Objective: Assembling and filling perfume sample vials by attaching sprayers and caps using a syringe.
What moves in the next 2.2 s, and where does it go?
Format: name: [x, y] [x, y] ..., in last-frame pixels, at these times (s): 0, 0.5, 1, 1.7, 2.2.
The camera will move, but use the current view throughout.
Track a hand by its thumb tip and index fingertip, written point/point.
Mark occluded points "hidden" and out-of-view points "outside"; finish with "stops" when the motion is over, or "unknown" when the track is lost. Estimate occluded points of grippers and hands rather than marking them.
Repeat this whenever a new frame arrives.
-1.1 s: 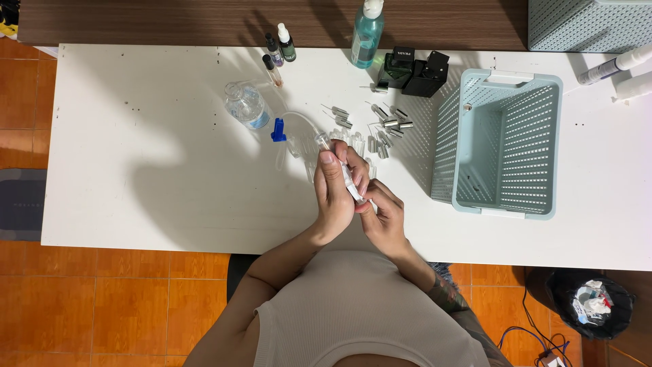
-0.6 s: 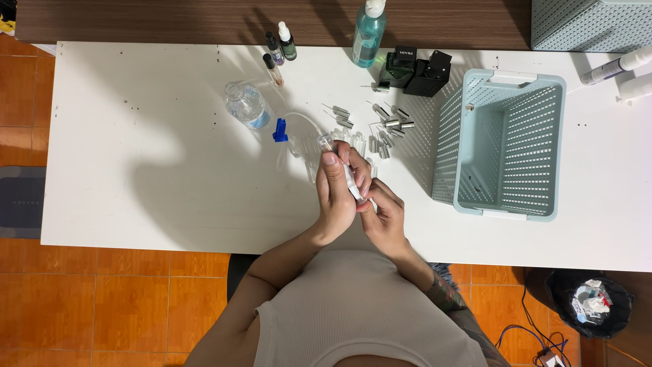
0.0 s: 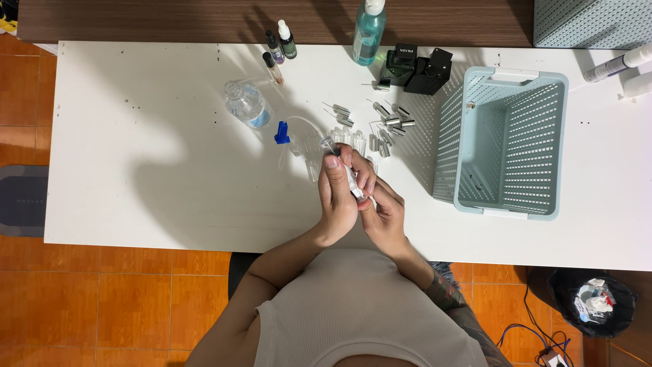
left hand: [327, 160]/[352, 164] [330, 165]/[356, 168] [331, 168]/[357, 172] stops

